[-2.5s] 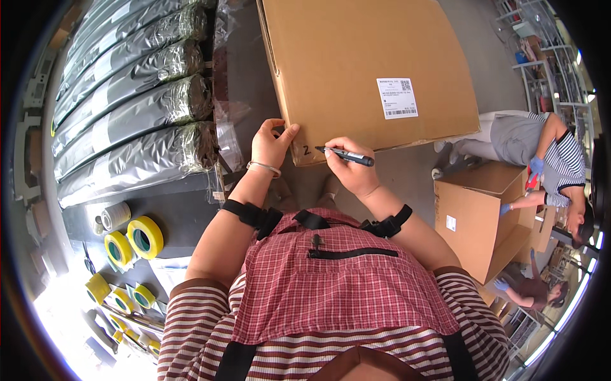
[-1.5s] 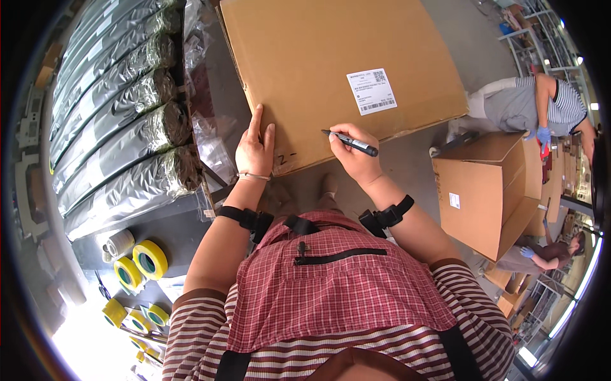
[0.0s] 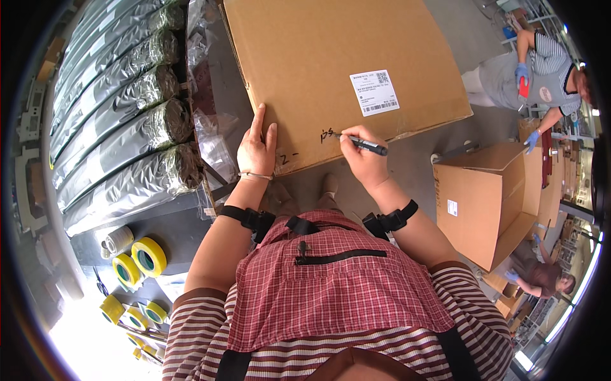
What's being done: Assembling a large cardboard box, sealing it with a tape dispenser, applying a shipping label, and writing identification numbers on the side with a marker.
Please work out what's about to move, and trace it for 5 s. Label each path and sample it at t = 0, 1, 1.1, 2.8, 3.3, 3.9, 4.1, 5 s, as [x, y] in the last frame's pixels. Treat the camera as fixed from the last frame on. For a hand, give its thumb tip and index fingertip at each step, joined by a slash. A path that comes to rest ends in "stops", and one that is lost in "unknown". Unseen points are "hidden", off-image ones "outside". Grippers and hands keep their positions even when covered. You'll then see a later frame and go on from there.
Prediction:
black marker pen: [364, 144] [363, 152] [363, 152] [385, 137] [381, 136] stops
right hand: [344, 136]/[348, 135] [341, 148]/[344, 149] [340, 148]/[342, 149] [365, 133]/[365, 135] [364, 128]/[365, 128] [359, 132]/[362, 132] [363, 128]/[365, 129] [364, 134]/[365, 135]

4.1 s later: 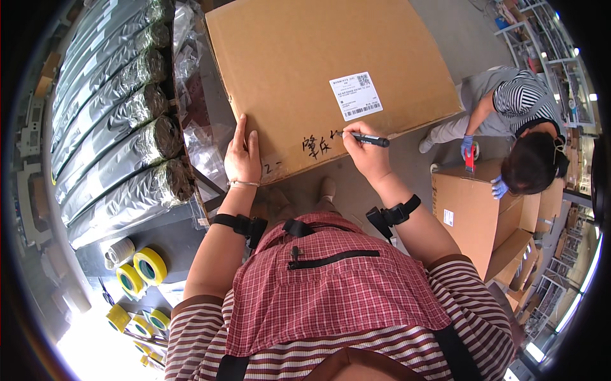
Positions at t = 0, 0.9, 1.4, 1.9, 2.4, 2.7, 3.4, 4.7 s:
black marker pen: [367, 138] [364, 142] [372, 142] [375, 136] [379, 139] [379, 142] [380, 143] [395, 133]
right hand: [346, 133]/[348, 134] [347, 139]/[349, 140] [352, 138]/[354, 140] [358, 130]/[360, 130] [361, 133]/[362, 134] [362, 136]/[363, 137] [364, 139]/[366, 142] [379, 127]/[380, 130]

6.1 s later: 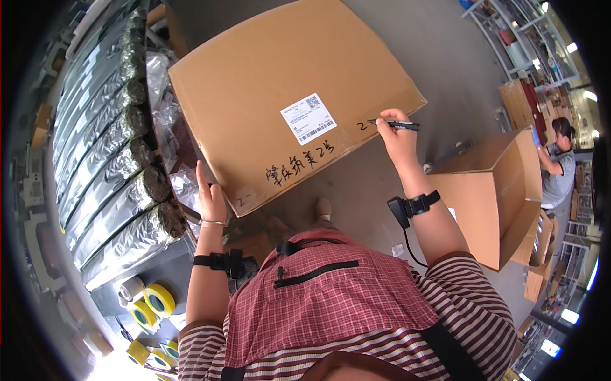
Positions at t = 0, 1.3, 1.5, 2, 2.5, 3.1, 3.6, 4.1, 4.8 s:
black marker pen: [397, 125] [272, 177] [197, 268] [200, 330] hidden hidden hidden hidden hidden
left hand: [213, 183]/[196, 160] [272, 227]/[252, 200] [209, 275]/[199, 274] [203, 346]/[201, 343] [148, 169]/[159, 178] [272, 75]/[269, 84] [358, 59]/[351, 70] [338, 35]/[333, 33] [311, 19]/[301, 16]
right hand: [378, 120]/[380, 120] [271, 191]/[263, 185] [268, 156]/[257, 145] [302, 122]/[297, 117] [328, 149]/[327, 145] [366, 298]/[364, 298] [462, 179]/[457, 184] [462, 189]/[460, 193] [442, 17]/[445, 23]

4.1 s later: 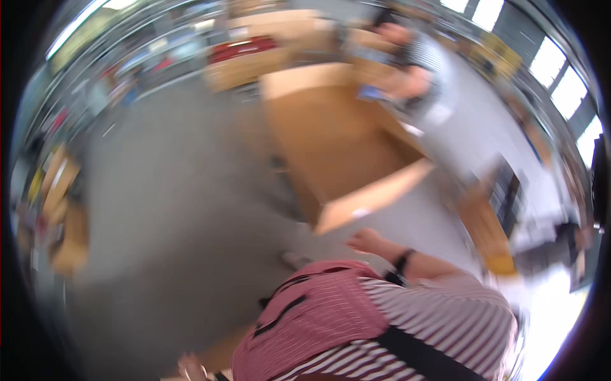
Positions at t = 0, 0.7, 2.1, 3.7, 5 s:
left hand: [191, 352]/[189, 352] [178, 367]/[175, 370] [86, 328]/[87, 331] unknown
right hand: [350, 248]/[353, 246] [143, 207]/[150, 205] [84, 239]/[84, 238] [41, 264]/[42, 264] unknown

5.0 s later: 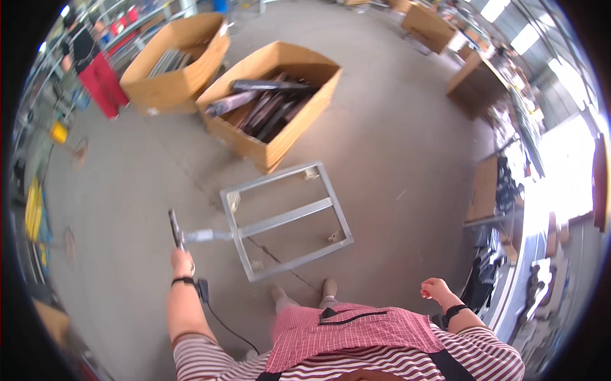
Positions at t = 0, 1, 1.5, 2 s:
gray metal frame cart with T-handle: [284, 218] [375, 186] [399, 148] [412, 121]
left hand: [187, 254]/[182, 256] [389, 225]/[384, 237] [438, 178]/[431, 168] [451, 134]/[448, 129]
right hand: [423, 286]/[421, 287] [504, 238]/[501, 241] [490, 289]/[490, 292] [511, 188]/[510, 192]

